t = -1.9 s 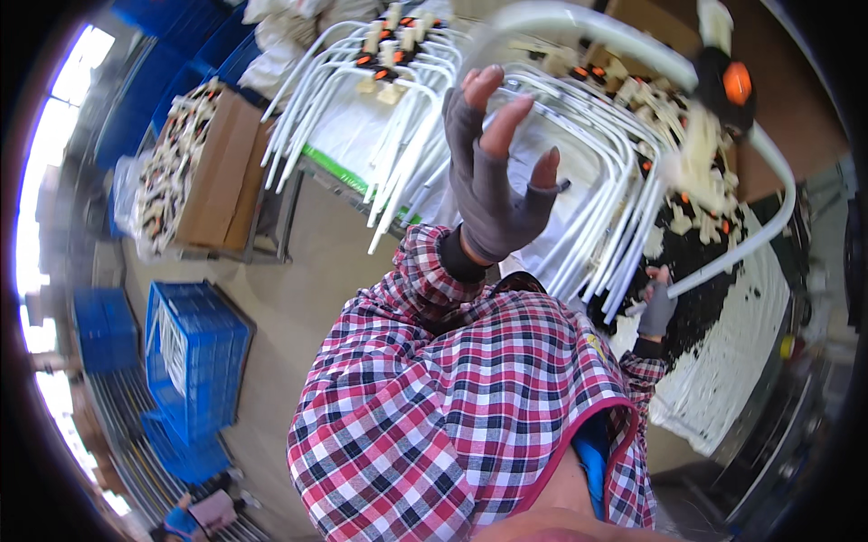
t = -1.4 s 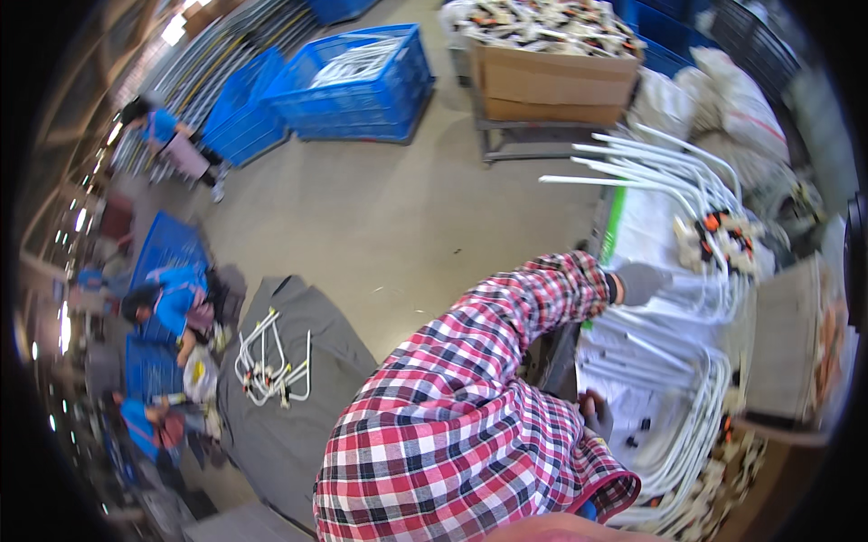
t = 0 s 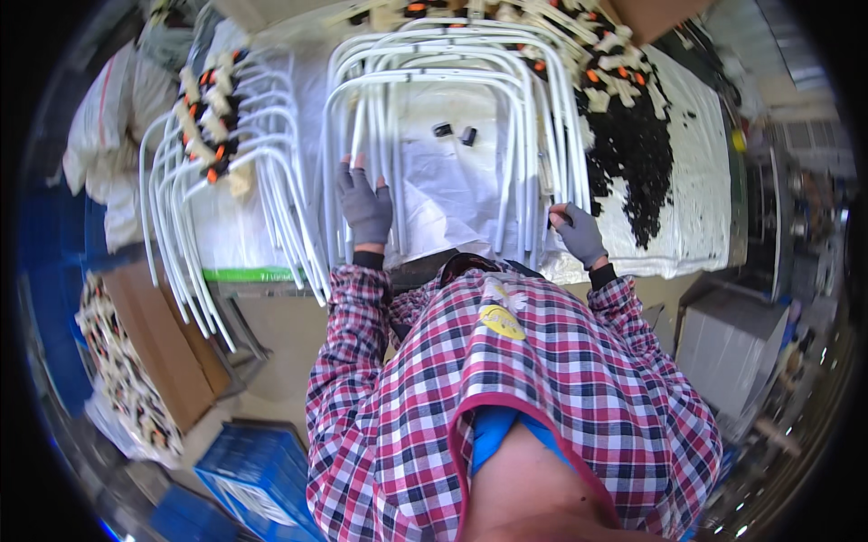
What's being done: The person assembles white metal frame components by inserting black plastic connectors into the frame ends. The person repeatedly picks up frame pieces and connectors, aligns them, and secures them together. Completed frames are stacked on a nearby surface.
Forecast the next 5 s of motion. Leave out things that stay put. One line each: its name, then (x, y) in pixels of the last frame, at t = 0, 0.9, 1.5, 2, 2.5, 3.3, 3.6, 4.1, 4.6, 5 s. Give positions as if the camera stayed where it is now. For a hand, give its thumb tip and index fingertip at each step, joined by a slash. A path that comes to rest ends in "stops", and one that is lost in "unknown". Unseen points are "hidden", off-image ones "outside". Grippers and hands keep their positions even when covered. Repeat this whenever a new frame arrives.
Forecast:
white U-shaped metal tube: (427, 73) outside (564, 37) (312, 57) (331, 55) (330, 52) (414, 59) (529, 97) (408, 62) (367, 43)
black and cream connector with orange button: hidden hidden hidden hidden hidden hidden hidden hidden (678, 142) (638, 224)
small black plastic clip: hidden hidden hidden hidden (645, 211) (622, 214) (626, 183) (566, 108) hidden hidden
left hand: (379, 179)/(356, 156) (163, 202)/(141, 170) (545, 57)/(548, 44) (314, 89)/(323, 84) (350, 74)/(356, 68) (353, 73)/(359, 66) (422, 87)/(421, 67) (563, 122)/(577, 86) (432, 93)/(431, 73) (392, 66)/(390, 66)
right hand: (552, 218)/(553, 210) (522, 183)/(505, 173) (661, 229)/(646, 228) (623, 222)/(632, 217) (637, 209)/(647, 205) (613, 216)/(607, 206) (616, 189)/(616, 186) (643, 64)/(643, 50) (681, 173)/(690, 167) (674, 219)/(664, 210)

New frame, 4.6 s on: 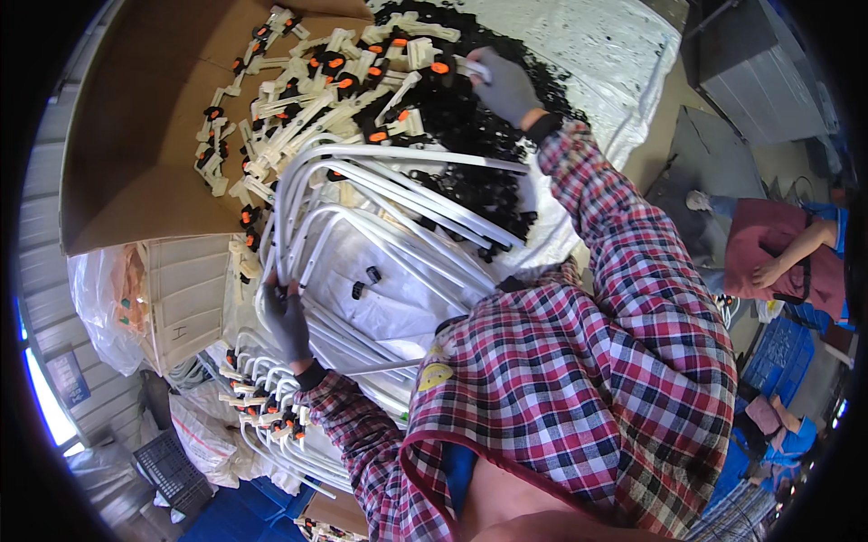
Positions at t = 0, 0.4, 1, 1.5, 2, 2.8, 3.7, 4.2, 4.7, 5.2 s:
white U-shaped metal tube: (275, 271) (251, 291) (253, 280) (262, 270) (313, 222) (253, 316) (248, 312) (246, 313) (263, 267) (364, 185)
black and cream connector with orange button: (439, 66) (526, 139) (522, 132) (473, 140) (388, 74) (252, 322) (247, 322) (243, 322) (252, 275) (353, 185)
small black plastic clip: hidden hidden hidden hidden hidden (490, 121) (483, 151) (487, 150) (421, 138) (377, 174)
left hand: (291, 283)/(280, 272) (259, 300)/(261, 297) (260, 287)/(261, 282) (269, 277)/(260, 262) (324, 228)/(286, 196) (261, 319)/(259, 313) (258, 317)/(258, 322) (255, 319)/(261, 316) (268, 280)/(262, 260) (373, 219)/(363, 169)
right hand: (475, 76)/(473, 61) (538, 96)/(526, 100) (508, 89)/(498, 102) (471, 113)/(453, 122) (376, 97)/(365, 94) (493, 127)/(489, 112) (482, 140)/(470, 139) (483, 158)/(476, 162) (411, 156)/(418, 142) (406, 164)/(393, 133)

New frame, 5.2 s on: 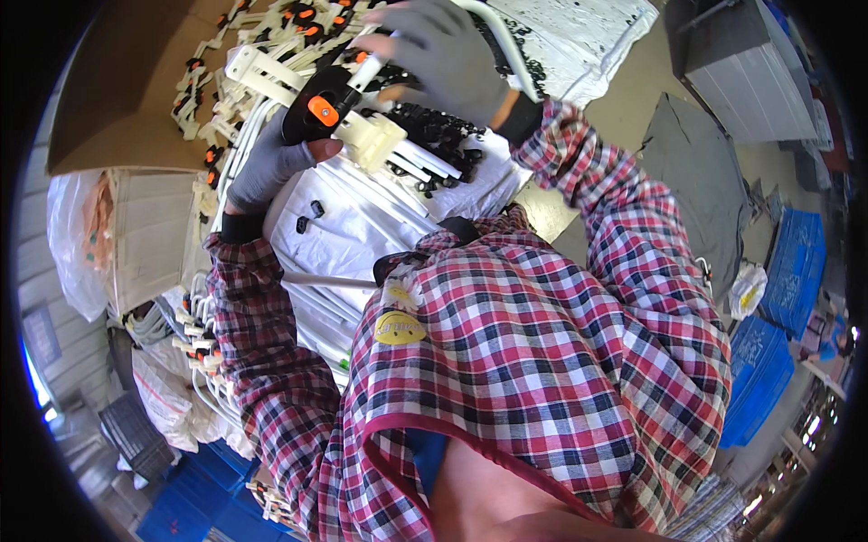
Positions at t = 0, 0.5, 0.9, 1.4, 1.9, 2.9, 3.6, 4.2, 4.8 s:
white U-shaped metal tube: (332, 108) (307, 112) (311, 112) (315, 114) (317, 106) (182, 387) (243, 372) (248, 294) (291, 295)
black and cream connector with orange button: (320, 108) (297, 118) (301, 108) (303, 103) (317, 102) (177, 384) (241, 373) (246, 293) (290, 293)
small black plastic clip: (349, 98) (324, 102) (323, 101) hidden hidden hidden hidden hidden hidden
small black plastic clip: hidden (482, 125) (401, 92) (326, 95) hidden hidden hidden hidden hidden
left hand: (337, 145)/(335, 94) (312, 149)/(307, 92) (303, 136)/(312, 94) (299, 136)/(313, 102) (320, 142)/(323, 94) (276, 305)/(249, 316) (329, 317)/(307, 323) (321, 345)/(293, 350) (288, 366)/(280, 362)
right hand: (383, 87)/(373, 49) (480, 129)/(481, 121) (410, 101)/(399, 92) (343, 94)/(323, 76) (342, 96)/(345, 68) (363, 285)/(348, 277) (425, 251)/(420, 241) (420, 279)/(418, 270) (296, 312)/(307, 310)

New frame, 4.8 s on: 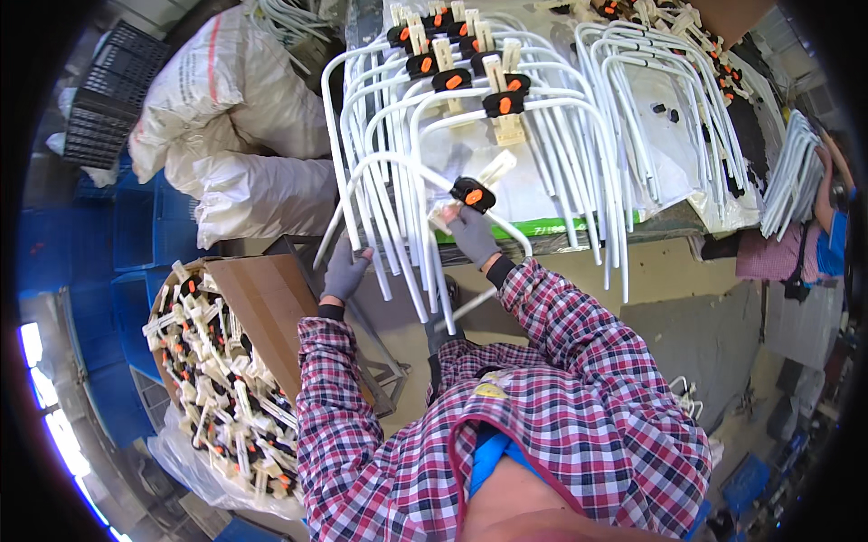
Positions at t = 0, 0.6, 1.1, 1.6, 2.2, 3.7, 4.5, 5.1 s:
white U-shaped frame with fitted connector: (503, 104) (503, 104) (503, 104) (503, 104) (683, 189) hidden hidden hidden
white U-shaped metal tube: (471, 196) (517, 135) (545, 175) (624, 223) (680, 301) (814, 370) hidden (803, 434)
black and cream connector with orange button: (472, 194) (521, 132) (549, 171) (628, 222) (684, 299) (818, 358) hidden (802, 433)
bundle of white frames with connectors: (461, 115) (461, 115) (461, 115) (574, 149) (630, 205) (757, 241) (795, 309) (763, 298)
left hand: (367, 244)/(356, 230) (358, 226)/(348, 200) (382, 236)/(377, 218) (464, 106)/(472, 102) (504, 136)/(525, 136) (737, 230)/(721, 175) (838, 314)/(844, 300) (814, 303)/(818, 296)
right hand: (446, 211)/(448, 218) (502, 139)/(496, 156) (435, 160)/(467, 168) (489, 198)/(509, 206) (542, 244)/(558, 243) (642, 354)/(690, 277) (799, 359)/(796, 345) (778, 364)/(777, 342)

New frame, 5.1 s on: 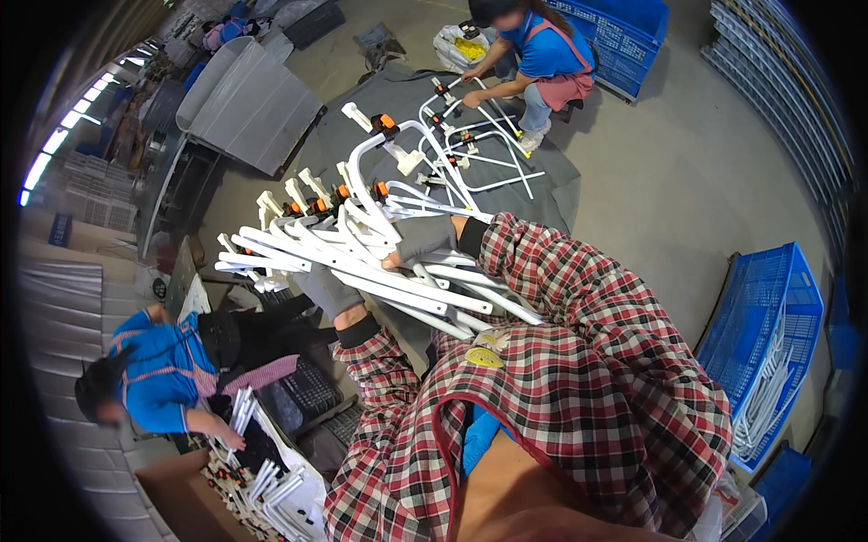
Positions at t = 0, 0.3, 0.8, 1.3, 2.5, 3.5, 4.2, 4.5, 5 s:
white U-shaped metal tube: (384, 130) (382, 115) (446, 101) (445, 103) hidden hidden hidden hidden hidden
black and cream connector with orange button: (385, 125) (384, 110) (452, 101) (447, 101) hidden hidden hidden hidden hidden
bundle of white frames with connectors: (359, 247) (359, 236) (426, 184) (415, 149) stops
left hand: (318, 246)/(309, 235) (307, 222)/(302, 209) (367, 135)/(369, 131) (348, 193)/(356, 188) (494, 411)/(492, 417) outside outside outside outside
right hand: (384, 267)/(373, 259) (374, 243)/(373, 243) (407, 171)/(408, 163) (395, 159)/(408, 154) (506, 235)/(515, 234) (338, 481)/(329, 475) (307, 491)/(309, 483) (256, 512)/(272, 511) (290, 514)/(283, 514)

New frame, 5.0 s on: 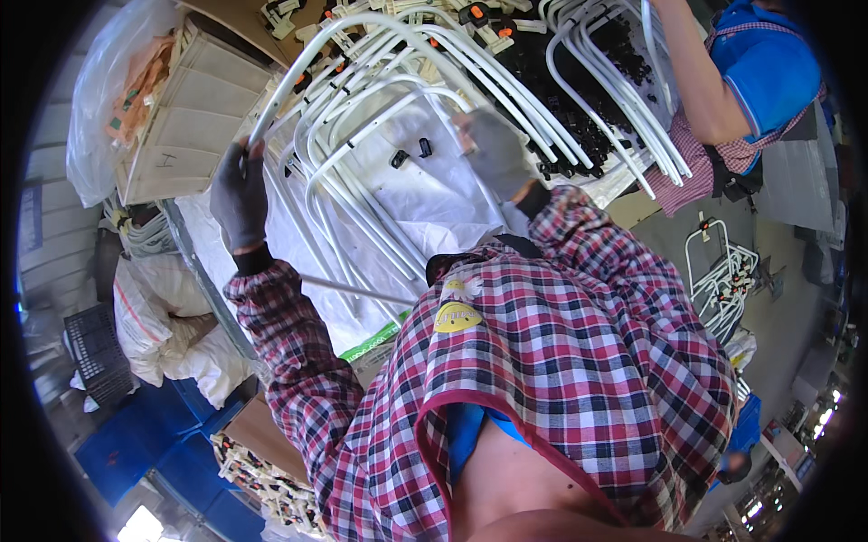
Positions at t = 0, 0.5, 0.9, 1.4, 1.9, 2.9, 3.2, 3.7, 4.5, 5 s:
white U-shaped metal tube: (258, 135) (168, 219) (240, 164) (235, 196) (380, 77) (234, 208) (233, 203) (309, 125) (302, 150) (243, 177)
small black plastic clip: (425, 146) (474, 155) (576, 142) (559, 131) hidden hidden hidden hidden hidden hidden
small black plastic clip: (399, 159) (399, 159) (399, 159) (399, 159) (399, 159) (399, 159) (399, 159) (399, 159) (406, 153) (593, 178)
black and cream connector with orange button: hidden hidden hidden hidden hidden (585, 131) (553, 117) outside (296, 158) (244, 188)
left hand: (257, 145)/(250, 145) (174, 226)/(185, 221) (251, 168)/(259, 178) (258, 197)/(250, 188) (390, 104)/(376, 67) (244, 218)/(248, 213) (244, 209)/(246, 201) (328, 138)/(304, 99) (312, 172)/(306, 149) (262, 193)/(253, 168)
right hand: (460, 140)/(456, 121) (465, 167)/(471, 157) (588, 143)/(573, 134) (550, 141)/(535, 137) (398, 97)/(394, 85) (595, 90)/(579, 92) (575, 84)/(562, 86) (473, 41)/(473, 24) (413, 174)/(406, 167) (591, 174)/(581, 168)

